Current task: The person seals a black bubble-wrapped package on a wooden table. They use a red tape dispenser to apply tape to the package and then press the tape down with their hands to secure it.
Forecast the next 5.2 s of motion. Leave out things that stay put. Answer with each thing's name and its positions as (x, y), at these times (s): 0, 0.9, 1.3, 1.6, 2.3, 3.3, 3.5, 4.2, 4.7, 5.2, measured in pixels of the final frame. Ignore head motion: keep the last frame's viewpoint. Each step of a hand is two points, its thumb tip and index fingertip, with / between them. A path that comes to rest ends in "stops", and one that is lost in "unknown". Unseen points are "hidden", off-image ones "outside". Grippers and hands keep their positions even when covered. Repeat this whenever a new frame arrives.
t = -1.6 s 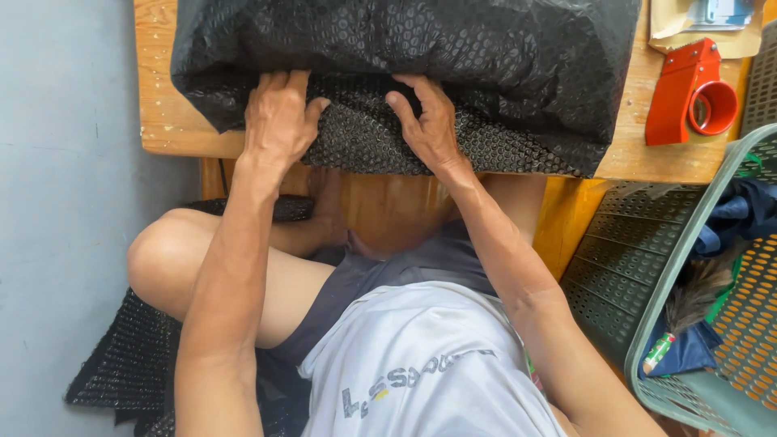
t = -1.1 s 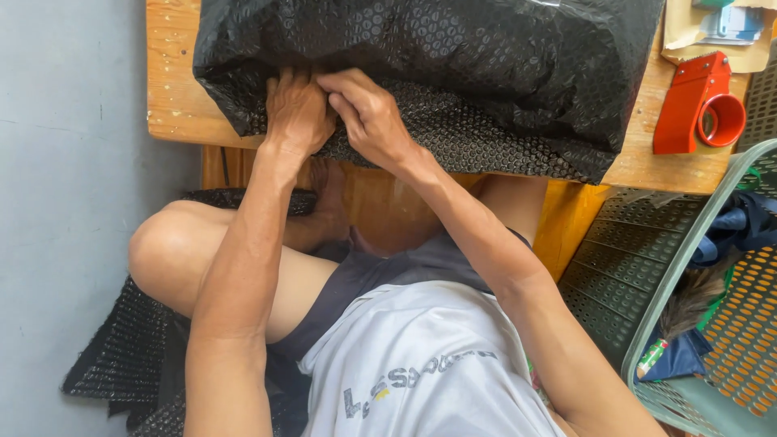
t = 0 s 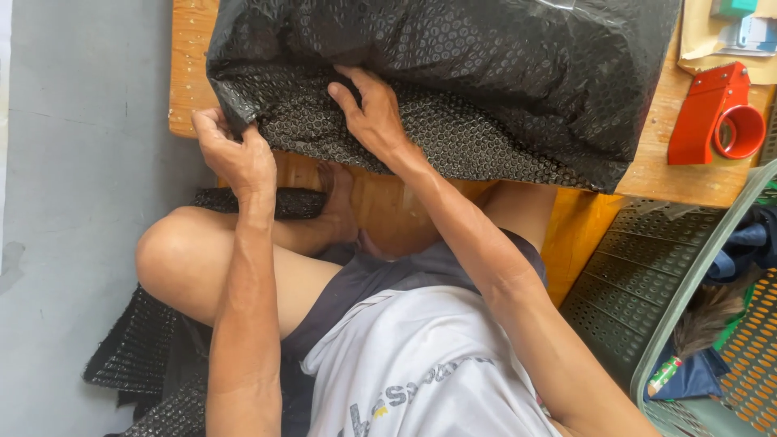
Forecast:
left hand: (243, 121)/(233, 120) (252, 77)/(226, 62) (252, 63)/(235, 67) (283, 83)/(226, 49) (535, 140)/(544, 143) (584, 136)/(577, 140) (574, 131)/(573, 131) (573, 131)/(573, 124) (565, 131)/(573, 127) (558, 132)/(557, 114)
right hand: (332, 88)/(334, 71) (283, 88)/(281, 57) (313, 110)/(315, 77) (427, 134)/(438, 111) (573, 188)/(605, 198) (581, 178)/(584, 183) (577, 179)/(580, 193) (611, 140)/(656, 128) (619, 115)/(666, 99) (607, 148)/(613, 151)

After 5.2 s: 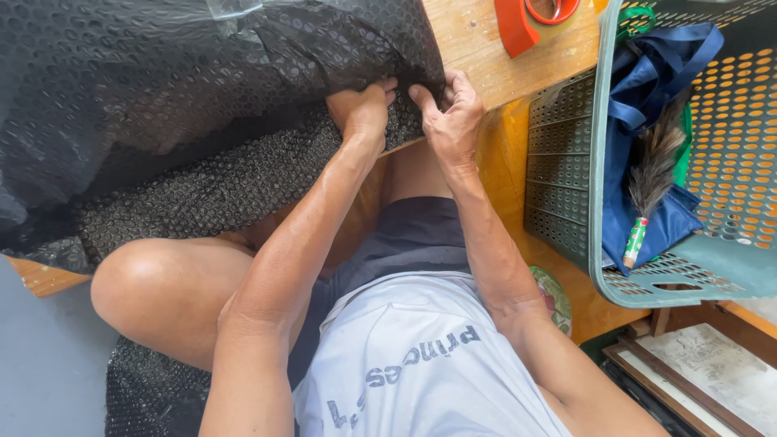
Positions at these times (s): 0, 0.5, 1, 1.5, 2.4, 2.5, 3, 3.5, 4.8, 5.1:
black bubble-wrapped package: (212, 97) (212, 102) (204, 108) (201, 126) (186, 119) (180, 121) (182, 121) (182, 118) (197, 120) (192, 119)
left hand: (374, 90)/(368, 69) (370, 91)/(381, 85) (379, 84)/(383, 84) (193, 98)/(204, 101) (278, 120)/(264, 107) (262, 85)/(261, 101) (267, 80)/(264, 92) (277, 115)/(253, 111) (202, 80)/(222, 74) (216, 75)/(227, 76)
right hand: (416, 84)/(426, 83) (427, 96)/(443, 126) (399, 133)/(446, 98) (291, 204)/(294, 183) (309, 181)/(299, 181) (316, 175)/(304, 178) (325, 166)/(309, 172) (322, 162)/(306, 166) (303, 210)/(272, 182) (279, 179)/(287, 189)

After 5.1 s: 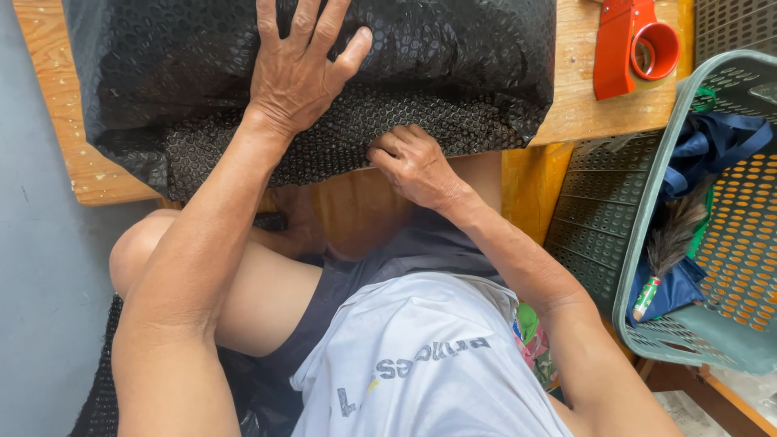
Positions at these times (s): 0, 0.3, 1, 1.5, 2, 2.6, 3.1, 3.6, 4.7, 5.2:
black bubble-wrapped package: (313, 67) (312, 66) (311, 58) (313, 48) (312, 44) (310, 41) (313, 35) (317, 29) (322, 12) (324, 7)
left hand: (346, 33)/(366, 36) (354, 33)/(367, 36) (356, 71)/(353, 61) (343, 61)/(347, 40) (350, 32)/(348, 46) (353, 48)/(344, 51) (353, 51)/(346, 57) (350, 42)/(341, 49) (429, 42)/(411, 47) (420, 39)/(408, 39)
right hand: (377, 148)/(378, 159) (387, 115)/(379, 125) (378, 93)/(373, 98) (378, 72)/(374, 79) (366, 44)/(378, 55) (457, 88)/(445, 86) (479, 67)/(471, 72) (452, 49)/(473, 60) (458, 44)/(478, 51) (447, 32)/(452, 42)

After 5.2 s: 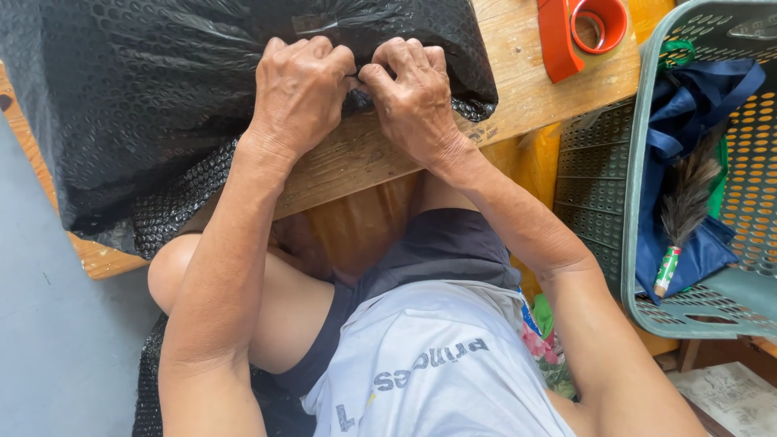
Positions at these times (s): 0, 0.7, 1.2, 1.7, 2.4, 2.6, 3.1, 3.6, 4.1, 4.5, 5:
black bubble-wrapped package: (243, 73) (242, 77) (237, 78) (240, 84) (231, 90) (234, 87) (232, 81) (236, 84) (241, 85) (255, 70) (290, 64)
left hand: (350, 74)/(335, 78) (362, 84)/(343, 73) (319, 120)/(304, 90) (294, 99)/(276, 105) (288, 105)/(274, 100) (270, 92)/(262, 93) (277, 95)/(258, 95) (276, 97)/(263, 79) (286, 100)/(266, 82) (275, 87)/(262, 87) (274, 87)/(263, 88)
right hand: (359, 69)/(369, 76) (365, 69)/(371, 73) (366, 71)/(370, 75) (343, 91)/(355, 75) (275, 89)/(300, 92) (276, 88)/(300, 90) (281, 82)/(302, 94) (277, 86)/(294, 93) (283, 82)/(302, 81) (345, 137)/(351, 129) (535, 158)/(516, 155)

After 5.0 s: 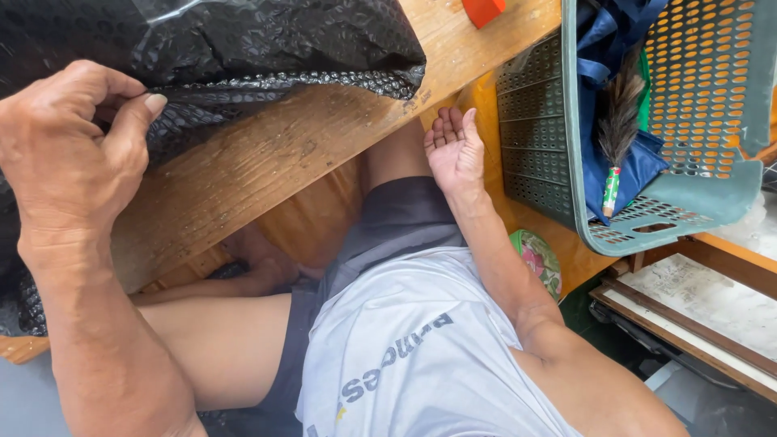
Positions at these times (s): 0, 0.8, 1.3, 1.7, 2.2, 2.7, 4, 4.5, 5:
black bubble-wrapped package: (164, 61) (120, 77) (97, 122) (73, 126) (77, 126) (71, 125) (81, 96) (89, 86) (83, 72)
strip of clear tape: hidden (475, 89) (211, 156) (182, 116) (178, 109) hidden (180, 114) (181, 114) (169, 104)
left hand: (153, 94)/(138, 99) (158, 99)/(148, 91) (149, 91)/(153, 85) (140, 89)/(110, 79) (131, 90)/(109, 86) (125, 117)/(100, 92) (132, 119)/(111, 96) (142, 116)/(112, 94) (149, 105)/(107, 52)
right hand: (472, 109)/(453, 109) (474, 101)/(480, 103) (212, 147)/(213, 154) (180, 106)/(172, 109) (171, 101)/(168, 96) (163, 96)/(160, 98) (162, 100)/(174, 95) (163, 109)/(175, 87) (161, 87)/(181, 91)

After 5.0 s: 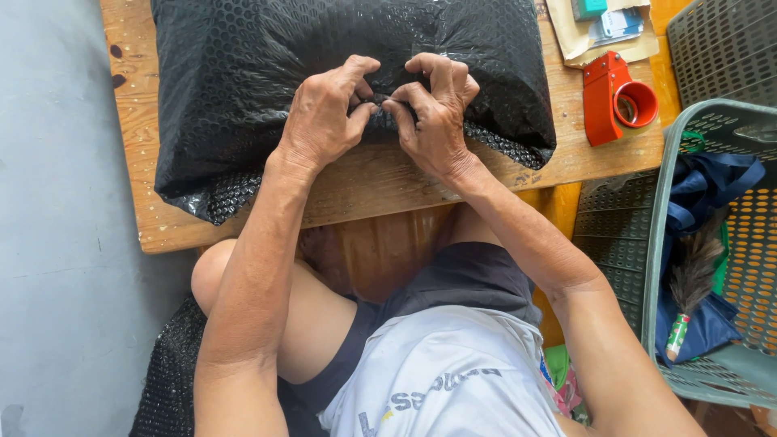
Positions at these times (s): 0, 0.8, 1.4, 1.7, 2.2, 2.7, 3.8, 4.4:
strip of clear tape: (376, 112) (381, 101) (379, 94) (380, 96) (381, 102) (377, 99) (368, 108) (368, 108)
left hand: (371, 106)/(377, 67) (376, 90)/(367, 67) (368, 74)/(364, 67) (374, 86)/(364, 67) (386, 97)/(365, 65) (368, 99)/(364, 66) (202, 38)/(142, 8) (496, 147)/(488, 168)
right hand: (385, 98)/(396, 105) (378, 86)/(425, 32) (376, 71)/(423, 35) (381, 83)/(424, 35) (376, 105)/(422, 36) (375, 96)/(421, 38) (518, 77)/(523, 50) (512, 188)/(529, 176)

